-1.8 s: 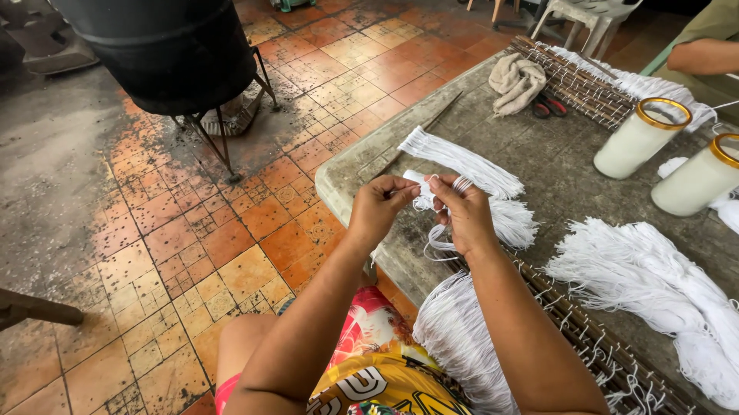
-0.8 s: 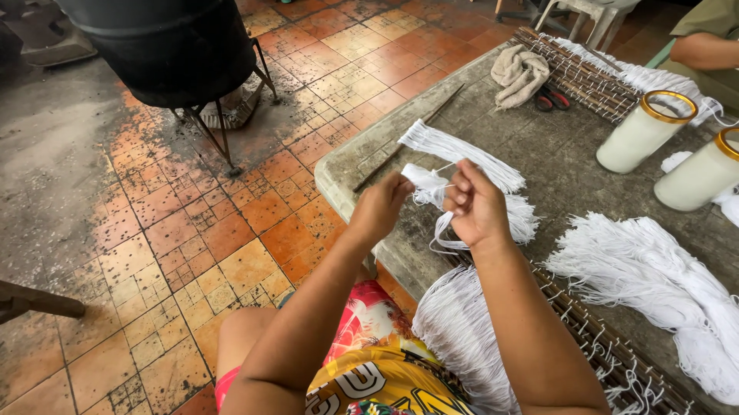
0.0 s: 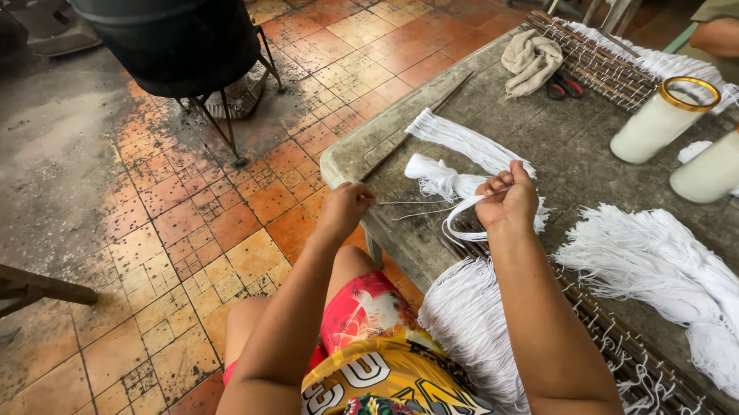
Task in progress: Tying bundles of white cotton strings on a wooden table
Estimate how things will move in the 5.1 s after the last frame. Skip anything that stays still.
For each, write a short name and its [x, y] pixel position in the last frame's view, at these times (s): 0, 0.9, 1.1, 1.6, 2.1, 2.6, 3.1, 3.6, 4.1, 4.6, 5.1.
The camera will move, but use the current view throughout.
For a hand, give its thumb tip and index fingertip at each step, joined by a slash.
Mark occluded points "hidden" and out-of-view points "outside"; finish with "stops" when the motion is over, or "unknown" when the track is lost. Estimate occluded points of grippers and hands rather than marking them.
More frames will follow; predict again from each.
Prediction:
thin bunch of white cotton strings: [464, 205] [467, 200] [514, 178] [423, 190] [435, 181] [421, 216] [437, 207] [440, 202] [436, 201] [485, 190] [463, 191]
left hand: [373, 201]/[370, 198] [394, 220]/[391, 212] [351, 201]/[348, 200] [385, 180]/[400, 179] [401, 193]/[398, 190] [418, 185]/[417, 181] [416, 187]/[411, 183] [414, 183]/[411, 179] [419, 182]/[418, 177] [425, 211]/[424, 211] [425, 200]/[423, 197]
right hand: [517, 160]/[512, 175] [509, 147]/[508, 159] [520, 138]/[528, 138] [394, 202]/[394, 197] [406, 188]/[406, 186] [410, 180]/[406, 179] [425, 173]/[420, 172] [424, 174]/[425, 179] [451, 171]/[445, 186] [560, 130]/[530, 121] [470, 146]/[473, 143]

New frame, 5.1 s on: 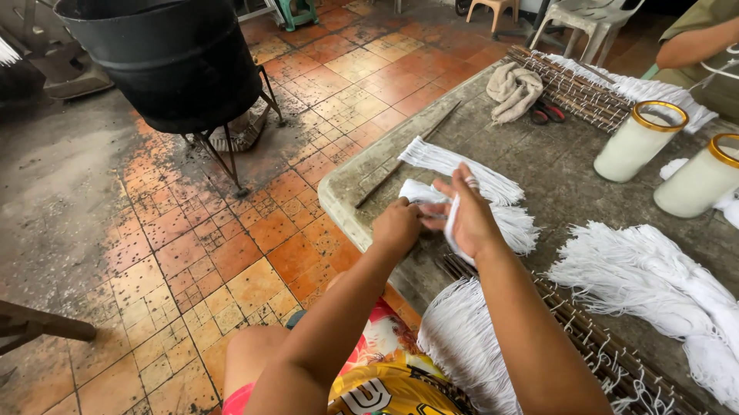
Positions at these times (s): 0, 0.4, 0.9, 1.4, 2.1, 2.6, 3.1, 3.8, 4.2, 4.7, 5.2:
thin bunch of white cotton strings: [454, 212] [448, 215] [442, 217] [432, 206] [455, 218] [455, 219] [456, 218] [463, 217] [433, 197] [423, 213] [435, 211]
left hand: [420, 222]/[418, 220] [362, 195]/[362, 196] [340, 201]/[338, 198] [407, 212]/[409, 210] [372, 225]/[368, 229] [362, 222]/[362, 219] [365, 222]/[360, 221] [322, 222]/[318, 223] [413, 193]/[422, 192] [411, 208]/[408, 197] [402, 189]/[398, 181]
right hand: [457, 169]/[461, 166] [471, 161]/[462, 179] [431, 190]/[429, 177] [411, 225]/[415, 216] [471, 183]/[470, 188] [477, 181]/[476, 186] [477, 179]/[476, 184] [457, 173]/[459, 173] [397, 200]/[405, 198] [409, 201]/[408, 202] [416, 196]/[418, 195]

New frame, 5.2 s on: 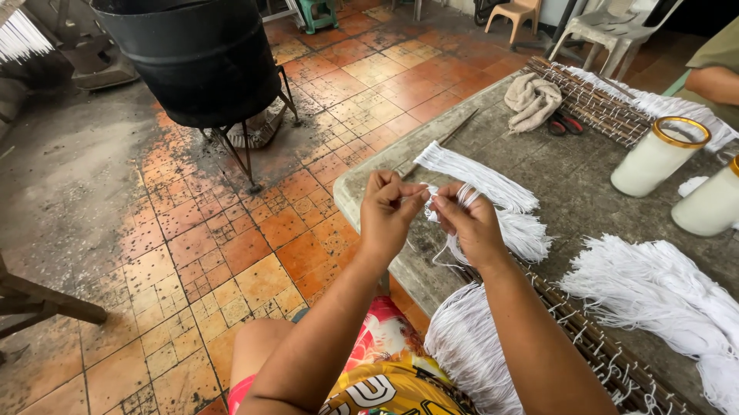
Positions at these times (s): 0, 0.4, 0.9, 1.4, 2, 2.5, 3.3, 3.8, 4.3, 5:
thin bunch of white cotton strings: [457, 217] [461, 218] [465, 219] [460, 216] [449, 232] [487, 210] [466, 223] [469, 222] [452, 213] [453, 209]
left hand: [426, 193]/[421, 185] [437, 206]/[433, 203] [437, 206]/[432, 203] [439, 204]/[436, 197] [440, 200]/[434, 191] [431, 228]/[430, 222] [434, 210]/[429, 210] [241, 134]/[244, 138] [423, 212]/[422, 206] [436, 189]/[432, 175]
right hand: [439, 201]/[440, 200] [445, 200]/[441, 202] [441, 198]/[442, 201] [469, 186]/[461, 197] [448, 226]/[451, 240] [560, 165]/[536, 148] [507, 188]/[494, 196] [507, 186]/[506, 187] [420, 220]/[420, 208] [425, 210]/[423, 211]

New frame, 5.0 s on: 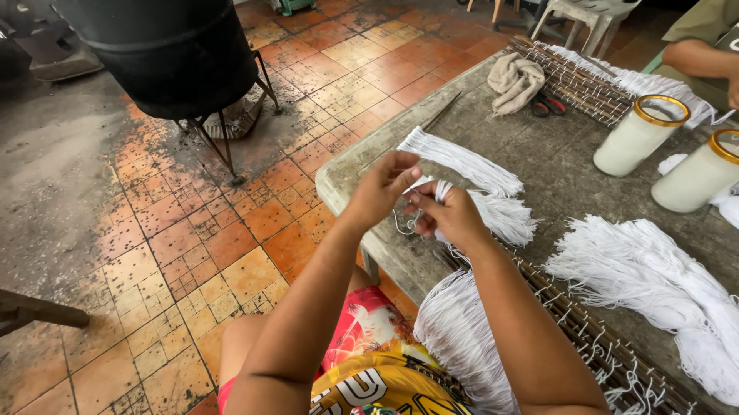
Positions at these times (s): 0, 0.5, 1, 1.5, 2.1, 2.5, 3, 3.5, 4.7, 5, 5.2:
thin bunch of white cotton strings: [441, 194] [453, 215] [458, 213] [458, 214] [478, 214] [459, 190] [439, 203] [430, 222] [444, 216] [441, 205] [440, 208]
left hand: [423, 173]/[418, 160] [381, 217]/[372, 220] [360, 208]/[359, 205] [397, 214]/[394, 211] [347, 209]/[343, 206] [343, 205]/[340, 205] [404, 195]/[401, 191] [416, 193]/[414, 186] [414, 189]/[412, 186] [423, 190]/[419, 184] [426, 191]/[422, 185]
right hand: [413, 196]/[410, 196] [484, 167]/[477, 165] [496, 169]/[488, 166] [492, 169]/[483, 168] [506, 158]/[510, 163] [430, 178]/[436, 164] [409, 188]/[409, 187] [425, 184]/[418, 186] [420, 186]/[424, 188] [453, 173]/[447, 184] [449, 180]/[445, 194]

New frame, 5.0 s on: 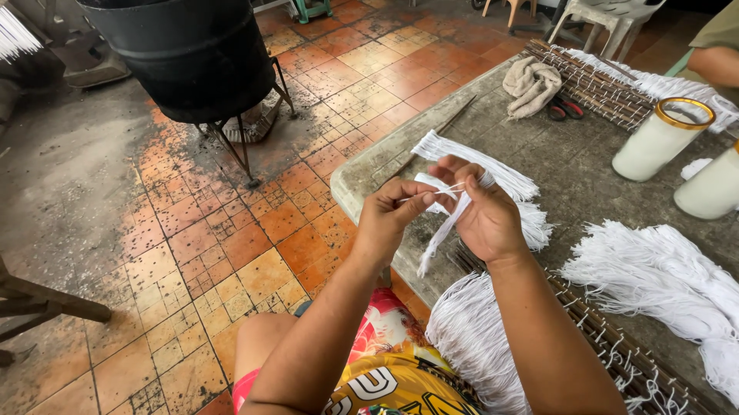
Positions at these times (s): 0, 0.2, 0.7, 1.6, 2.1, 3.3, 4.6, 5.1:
thin bunch of white cotton strings: [457, 210] [457, 213] [467, 209] [459, 217] [459, 215] [442, 202] [464, 225] [462, 225]
left hand: [439, 195]/[435, 189] [442, 196]/[439, 189] [465, 207]/[462, 197] [418, 216]/[414, 216] [250, 180]/[249, 185] [413, 213]/[415, 200] [369, 217]/[367, 212] [366, 223]/[364, 220]
right hand: [470, 178]/[463, 189] [466, 185]/[462, 199] [474, 178]/[472, 136] [493, 181]/[481, 187] [490, 177]/[477, 180] [417, 205]/[419, 204] [503, 183]/[498, 176] [502, 182]/[496, 175]

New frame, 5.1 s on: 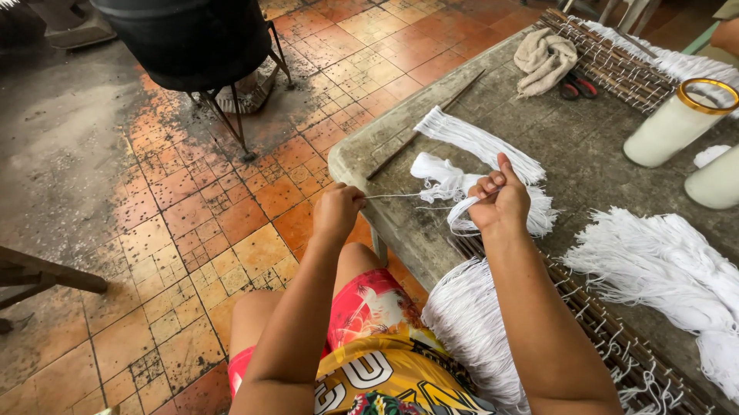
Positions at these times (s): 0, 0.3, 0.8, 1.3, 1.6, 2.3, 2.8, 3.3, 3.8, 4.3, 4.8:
thin bunch of white cotton strings: [462, 206] [460, 208] [459, 208] [458, 209] [481, 195] [439, 188] [446, 188] [440, 194] [444, 194] [441, 200] [441, 202]
left hand: [363, 201]/[361, 198] [387, 208]/[385, 209] [412, 209]/[412, 210] [419, 213]/[413, 210] [354, 199]/[352, 200] [394, 181]/[406, 171] [407, 185]/[403, 179] [401, 181]/[398, 173] [407, 190]/[406, 187] [405, 186]/[403, 182] [418, 188]/[422, 179]
right hand: [507, 162]/[500, 155] [505, 163]/[499, 156] [502, 163]/[495, 158] [498, 162]/[492, 156] [513, 144]/[505, 142] [407, 186]/[402, 180] [426, 173]/[417, 172] [416, 187]/[418, 184] [412, 180]/[414, 179] [434, 176]/[429, 182] [443, 177]/[437, 186]

